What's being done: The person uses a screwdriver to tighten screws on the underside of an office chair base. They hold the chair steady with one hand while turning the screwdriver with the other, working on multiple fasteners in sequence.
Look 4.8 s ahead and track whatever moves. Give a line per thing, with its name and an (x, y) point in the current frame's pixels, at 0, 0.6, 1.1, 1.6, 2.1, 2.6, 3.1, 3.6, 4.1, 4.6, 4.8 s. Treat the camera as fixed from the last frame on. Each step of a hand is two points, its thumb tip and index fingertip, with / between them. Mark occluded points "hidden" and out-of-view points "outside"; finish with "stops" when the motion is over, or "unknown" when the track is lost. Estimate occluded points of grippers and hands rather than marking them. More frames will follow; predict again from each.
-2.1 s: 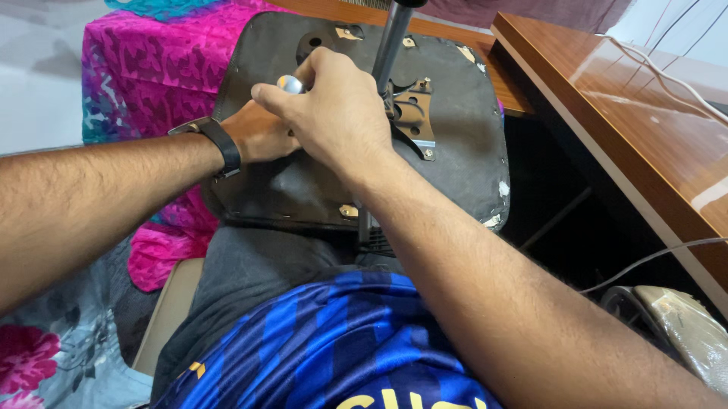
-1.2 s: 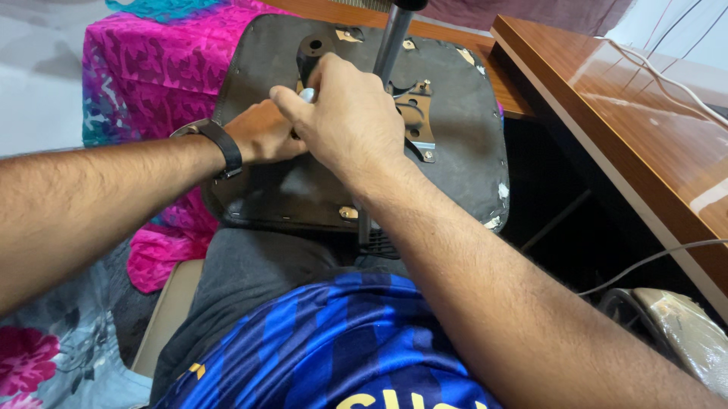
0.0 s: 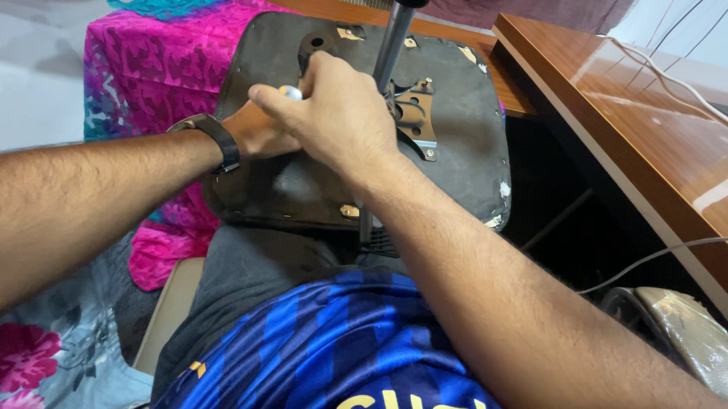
red-handled screwdriver with silver cap: (291, 95) (267, 104) (283, 87) (286, 93) (289, 86) (291, 85) (282, 80) (287, 83) (297, 82) stops
left hand: (312, 134)/(309, 126) (296, 142)/(298, 125) (299, 138)/(303, 128) (308, 138)/(312, 122) (312, 137)/(311, 126) (311, 140)/(319, 117) (315, 140)/(316, 122) (314, 137)/(310, 122) (324, 137)/(324, 115) (311, 132)/(317, 118) (305, 141)/(302, 133)
right hand: (256, 94)/(313, 96) (254, 117)/(273, 89) (253, 92)/(266, 78) (263, 100)/(311, 95) (274, 86)/(277, 66) (273, 87)/(290, 74) (270, 89)/(284, 64) (273, 88)/(274, 56) (273, 85)/(281, 70) (271, 87)/(286, 72) (280, 92)/(285, 78)

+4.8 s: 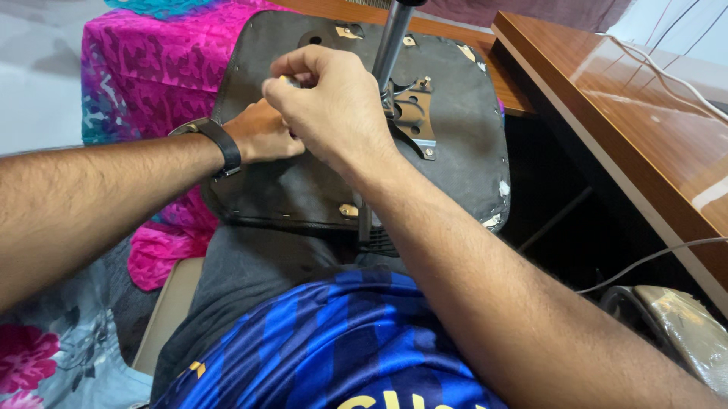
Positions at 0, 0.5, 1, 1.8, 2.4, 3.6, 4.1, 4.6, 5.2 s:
red-handled screwdriver with silver cap: (291, 83) (295, 77) (290, 91) (293, 86) (296, 84) (278, 88) (273, 86) (279, 85) (280, 87)
left hand: (303, 139)/(300, 131) (309, 134)/(304, 125) (321, 134)/(317, 115) (316, 138)/(313, 118) (313, 141)/(311, 124) (320, 132)/(319, 102) (314, 137)/(310, 124) (314, 138)/(313, 122) (325, 133)/(321, 101)
right hand: (277, 90)/(282, 76) (279, 79)/(286, 69) (266, 89)/(294, 79) (263, 84)/(274, 75) (267, 83)/(276, 73) (258, 92)/(280, 71) (256, 91)/(267, 66) (269, 86)/(265, 62) (261, 91)/(289, 82)

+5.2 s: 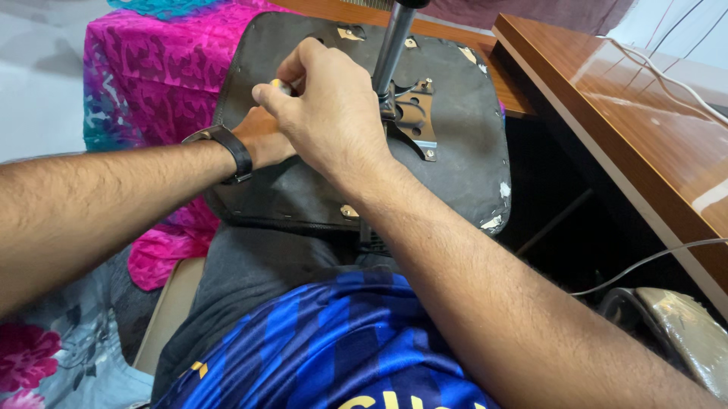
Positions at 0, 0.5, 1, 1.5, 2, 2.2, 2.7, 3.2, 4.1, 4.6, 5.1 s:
red-handled screwdriver with silver cap: (281, 87) (289, 84) (296, 80) (295, 84) (296, 89) (296, 83) (289, 83) (286, 91) (384, 66) (396, 141) (379, 166)
left hand: (326, 133)/(322, 101) (319, 140)/(316, 121) (316, 132)/(312, 121) (317, 138)/(317, 111) (319, 137)/(324, 104) (309, 141)/(308, 127) (317, 140)/(316, 121) (314, 142)/(321, 109) (362, 138)/(357, 127) (349, 194)/(345, 190) (330, 201)/(345, 193)
right hand: (263, 91)/(291, 82) (276, 87)/(282, 59) (275, 84)/(277, 68) (268, 81)/(298, 64) (269, 85)/(286, 78) (276, 84)/(284, 69) (261, 78)/(293, 67) (267, 98)/(282, 69) (405, 3)/(404, 34) (421, 108)/(409, 99) (393, 154)/(395, 123)

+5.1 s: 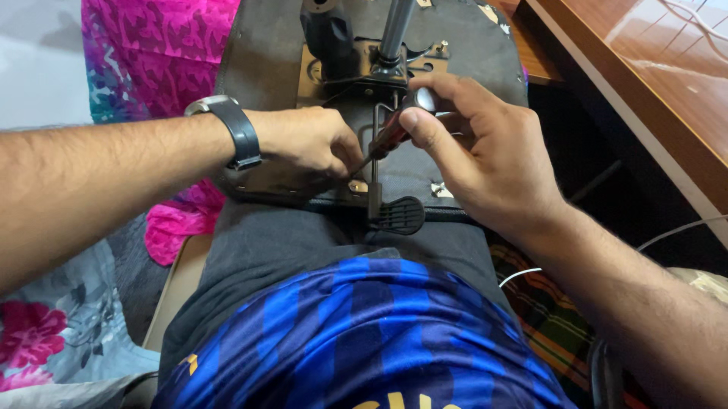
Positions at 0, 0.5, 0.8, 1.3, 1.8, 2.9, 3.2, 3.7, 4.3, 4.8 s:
red-handled screwdriver with silver cap: (392, 133) (395, 137) (394, 139) (393, 129) (385, 126) (387, 132) (377, 136) (376, 133) (387, 136) (381, 139)
left hand: (342, 176)/(358, 168) (350, 192)/(357, 185) (353, 188)/(361, 182) (359, 188)/(364, 183) (365, 191)/(352, 179) (361, 184)/(364, 180) (362, 186)/(358, 181) (357, 186)/(369, 183) (362, 190)/(360, 182) (367, 189)/(357, 181)
right hand: (408, 119)/(410, 83) (412, 127)/(409, 91) (407, 128)/(410, 89) (405, 108)/(391, 71) (400, 99)/(383, 76) (405, 117)/(389, 82) (377, 114)/(387, 83) (390, 105)/(373, 73) (410, 117)/(396, 87) (375, 126)/(389, 86)

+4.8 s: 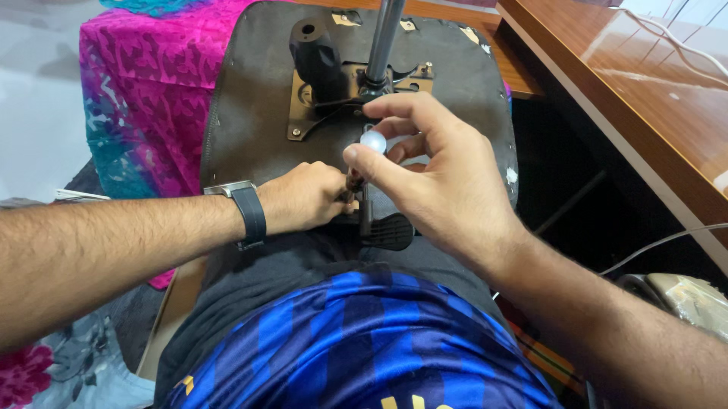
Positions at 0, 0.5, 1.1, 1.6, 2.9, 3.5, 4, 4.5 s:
red-handled screwdriver with silver cap: (361, 167) (366, 162) (364, 163) (370, 165) (358, 168) (370, 168) (375, 173) (369, 160)
right hand: (354, 156)/(367, 117) (378, 143)/(374, 115) (382, 158)/(359, 127) (374, 144)/(381, 126) (351, 170)/(354, 128) (383, 148)/(390, 106) (380, 154)/(382, 138) (394, 158)/(375, 120)

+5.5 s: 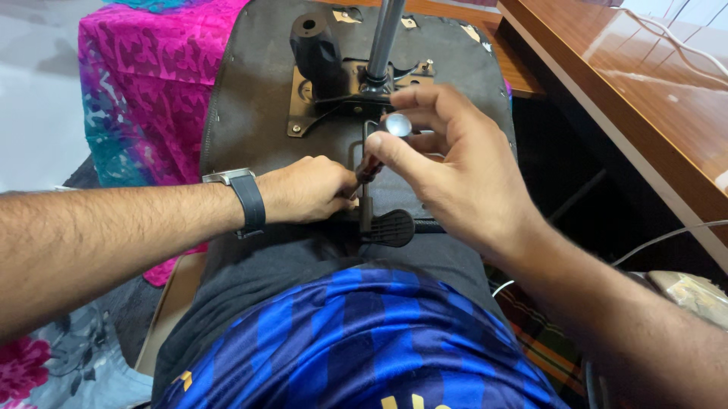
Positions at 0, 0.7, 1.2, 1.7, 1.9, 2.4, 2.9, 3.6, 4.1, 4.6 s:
red-handled screwdriver with silver cap: (374, 160) (372, 166) (375, 162) (369, 169) (379, 167) (382, 178) (377, 173) (394, 159) (394, 171) (385, 174)
right hand: (382, 143)/(395, 106) (370, 141)/(382, 109) (385, 145)/(393, 121) (373, 158)/(381, 135) (377, 138)/(371, 116) (380, 146)/(393, 151) (381, 158)/(399, 150) (411, 125)/(399, 117) (394, 136)/(406, 125) (365, 170)/(390, 148)

